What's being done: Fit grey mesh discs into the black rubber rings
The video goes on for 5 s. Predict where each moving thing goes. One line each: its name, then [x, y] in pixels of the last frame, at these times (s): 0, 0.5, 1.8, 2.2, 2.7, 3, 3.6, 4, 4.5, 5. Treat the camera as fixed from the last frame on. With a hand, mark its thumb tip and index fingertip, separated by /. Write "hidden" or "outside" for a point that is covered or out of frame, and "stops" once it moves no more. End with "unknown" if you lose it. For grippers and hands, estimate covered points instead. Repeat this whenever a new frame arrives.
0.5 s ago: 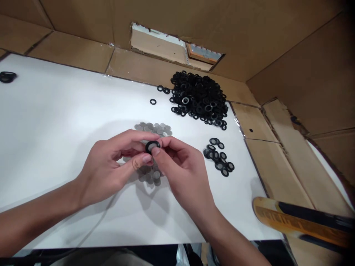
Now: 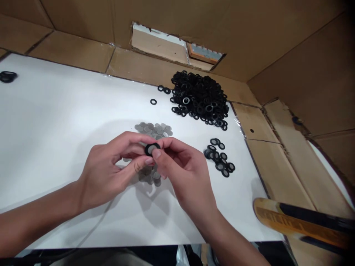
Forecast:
black rubber ring with grey mesh disc: [153, 149] [149, 150] [147, 147] [147, 148] [146, 149] [148, 148] [152, 152] [151, 154] [151, 155] [145, 147]
left hand: [149, 157]/[155, 142] [149, 160]/[147, 144] [149, 146]/[151, 149] [148, 147]/[150, 153] [148, 147]/[149, 152] [150, 148]/[151, 151] [148, 157]/[156, 144] [146, 156]/[157, 148] [145, 156]/[155, 149] [147, 147]/[138, 158]
right hand: [151, 147]/[153, 154] [151, 148]/[152, 152] [149, 144]/[153, 151] [150, 146]/[152, 155] [151, 149]/[151, 157] [149, 148]/[153, 151] [146, 150]/[151, 158] [144, 154]/[150, 162] [146, 150]/[151, 162] [150, 151]/[152, 150]

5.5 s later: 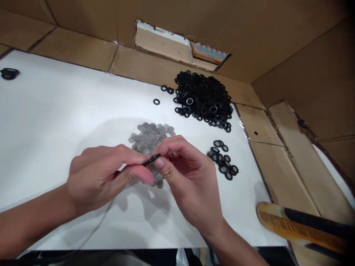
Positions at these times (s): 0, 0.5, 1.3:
left hand: [150, 166]/[147, 169] [134, 168]/[146, 163] [142, 159]/[149, 166]
right hand: [149, 155]/[155, 160] [163, 159]/[158, 168] [165, 161]/[161, 167]

